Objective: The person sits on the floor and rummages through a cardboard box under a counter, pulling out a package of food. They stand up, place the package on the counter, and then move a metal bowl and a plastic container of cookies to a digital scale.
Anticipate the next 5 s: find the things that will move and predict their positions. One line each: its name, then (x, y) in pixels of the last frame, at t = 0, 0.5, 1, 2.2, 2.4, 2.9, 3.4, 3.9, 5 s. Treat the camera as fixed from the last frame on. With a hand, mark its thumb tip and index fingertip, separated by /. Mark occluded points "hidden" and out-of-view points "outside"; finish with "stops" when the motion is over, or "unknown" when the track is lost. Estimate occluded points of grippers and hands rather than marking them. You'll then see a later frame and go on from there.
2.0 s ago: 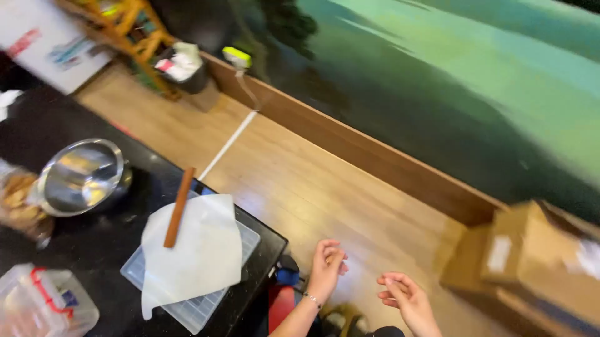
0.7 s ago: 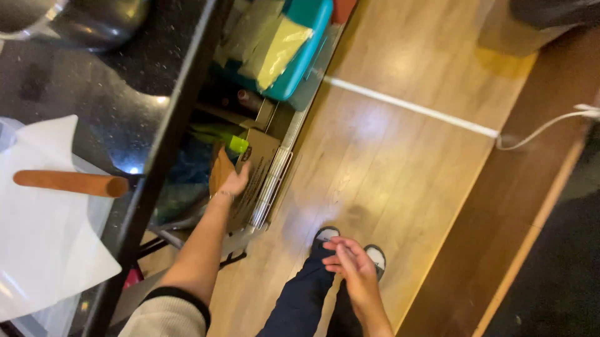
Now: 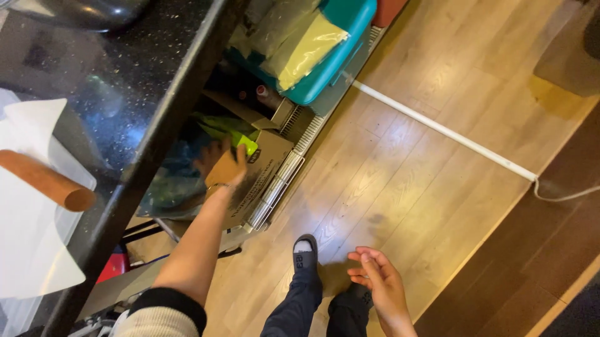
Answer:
blue plastic bag: (176, 180) (176, 180) (176, 180) (180, 184) (167, 203) (208, 261) (195, 274) (192, 242) (222, 133)
clear bag with green-and-white package: hidden hidden hidden hidden hidden (139, 260) (139, 260) (139, 260) (178, 192)
left hand: (241, 146)/(228, 135) (248, 158)/(236, 146) (222, 205)/(205, 188) (205, 165)/(205, 156) (212, 179)/(209, 169) (243, 258)/(217, 258) (179, 239)/(188, 231) (176, 214)/(184, 213) (141, 206)/(128, 204)
right hand: (366, 256)/(355, 252) (364, 263)/(356, 257) (366, 274)/(358, 269) (243, 194)/(241, 184) (206, 177)/(226, 152) (226, 203)/(221, 158) (231, 185)/(226, 183) (203, 203)/(202, 160) (194, 128)/(204, 111)

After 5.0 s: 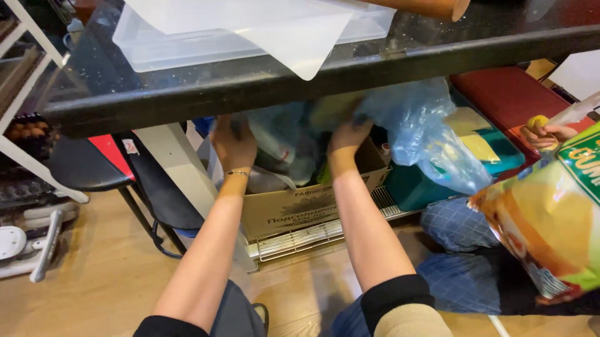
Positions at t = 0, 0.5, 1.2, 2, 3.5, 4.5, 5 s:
blue plastic bag: (403, 117) (414, 123) (308, 121) (292, 138) (291, 129) (284, 117) (275, 115)
green Gumi Egg powder pouch: (548, 215) (548, 215) (548, 215) (548, 215) (548, 215) (548, 215) (402, 159)
clear bag with green-and-white package: (277, 140) (271, 139) (221, 126) (218, 130) stops
left hand: (243, 119)/(237, 107) (235, 87)/(220, 83) (264, 140)/(246, 134) (271, 142)/(276, 111) (288, 143)/(282, 119) (304, 155)/(296, 163) (288, 136)/(286, 145)
right hand: (347, 108)/(361, 106) (329, 127)/(344, 108) (256, 168)/(279, 155) (329, 154)/(355, 128) (375, 132)/(386, 130) (456, 192)/(486, 182) (369, 186)/(389, 171)

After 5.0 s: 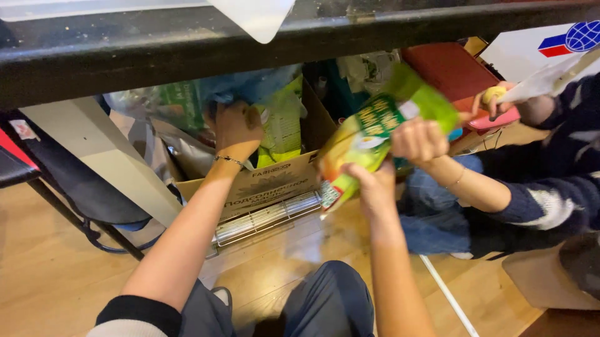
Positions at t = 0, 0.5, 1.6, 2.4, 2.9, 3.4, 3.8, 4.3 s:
blue plastic bag: (242, 88) (244, 89) (282, 85) stops
green Gumi Egg powder pouch: (380, 136) (331, 176) (313, 123) (324, 130) stops
bunch of pale yellow powder packets: (407, 104) (407, 104) (407, 104) (407, 104) (421, 107) (406, 108) (404, 128) (268, 144)
left hand: (253, 111)/(251, 121) (251, 107)/(248, 114) (287, 110)/(285, 115) (269, 157)/(275, 144) (247, 188)/(240, 168) (294, 178)/(266, 153) (274, 168)/(256, 154) (184, 142)/(194, 143)
right hand: (342, 162)/(360, 146) (349, 196)/(350, 176) (303, 137)/(316, 129) (381, 98)/(390, 102) (396, 111)/(400, 109) (411, 114)/(418, 113) (445, 114)/(443, 119) (310, 101)/(305, 102)

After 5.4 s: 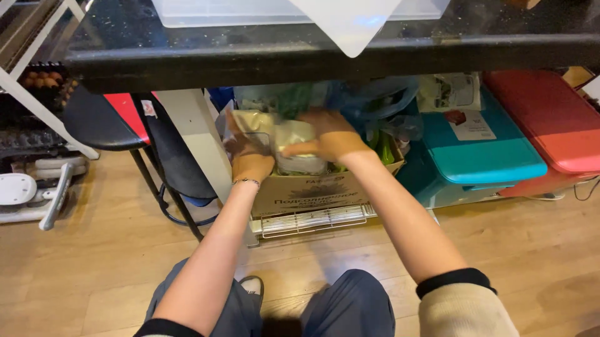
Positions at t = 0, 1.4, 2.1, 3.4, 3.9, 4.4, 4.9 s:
bunch of pale yellow powder packets: (281, 142) (270, 147) stops
milk powder packet: (457, 92) (457, 92) (461, 95) (508, 218) (312, 146) (291, 139) (308, 155)
milk powder packet: (431, 94) (431, 94) (448, 94) (460, 181) (312, 269) (299, 260) (377, 235)
left hand: (276, 153)/(239, 127) (281, 181)/(287, 185) (441, 120)/(437, 122) (425, 173)/(418, 182) (292, 260)/(285, 277) (285, 257)/(289, 250) (361, 227)/(353, 216)
right hand: (282, 153)/(295, 131) (285, 159)/(289, 161) (455, 91)/(459, 93) (525, 236)/(514, 242) (323, 164)/(328, 149) (291, 157)/(305, 163) (400, 246)/(391, 224)

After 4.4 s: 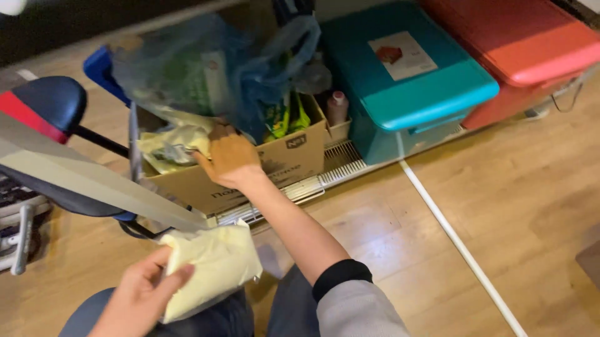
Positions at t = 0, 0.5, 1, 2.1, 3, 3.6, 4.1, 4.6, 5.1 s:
milk powder packet: (190, 134) (208, 147) stops
milk powder packet: (211, 267) (288, 223) (345, 220) (341, 235) (344, 229) (373, 208) (404, 294) (396, 305) (400, 317)
left hand: (191, 268)/(203, 257) (260, 218)/(249, 207) (330, 176)/(334, 167) (320, 165)/(316, 181) (319, 174)/(319, 166) (317, 161)/(321, 161) (393, 276)/(396, 260) (388, 272)/(383, 257) (390, 265)/(393, 271)
right hand: (192, 155)/(220, 155) (317, 227)/(313, 202) (357, 248)/(348, 240) (344, 255)/(358, 237) (360, 244)/(364, 229) (406, 264)/(441, 254) (398, 274)/(410, 232) (449, 284)/(442, 276) (443, 282)/(428, 280)

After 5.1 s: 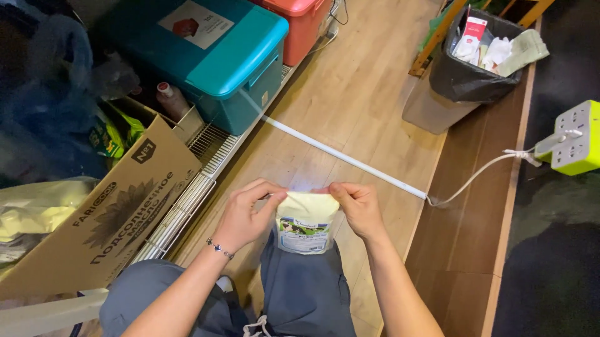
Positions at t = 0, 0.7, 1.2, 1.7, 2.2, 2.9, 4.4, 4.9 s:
milk powder packet: (306, 222) (293, 220) (294, 219) (306, 216) (308, 223) (300, 214) (298, 214) (281, 218)
left hand: (284, 194)/(289, 196) (262, 192)/(271, 190) (252, 180)/(265, 183) (266, 189)/(271, 186) (293, 212)/(287, 225) (285, 178)/(282, 191) (277, 179)/(276, 194) (269, 177)/(267, 188)
right hand: (325, 180)/(318, 187) (321, 183)/(318, 180) (329, 184)/(320, 181) (337, 189)/(329, 182) (333, 184)/(321, 187) (317, 176)/(304, 173) (319, 187)/(300, 188) (293, 193)/(275, 205)

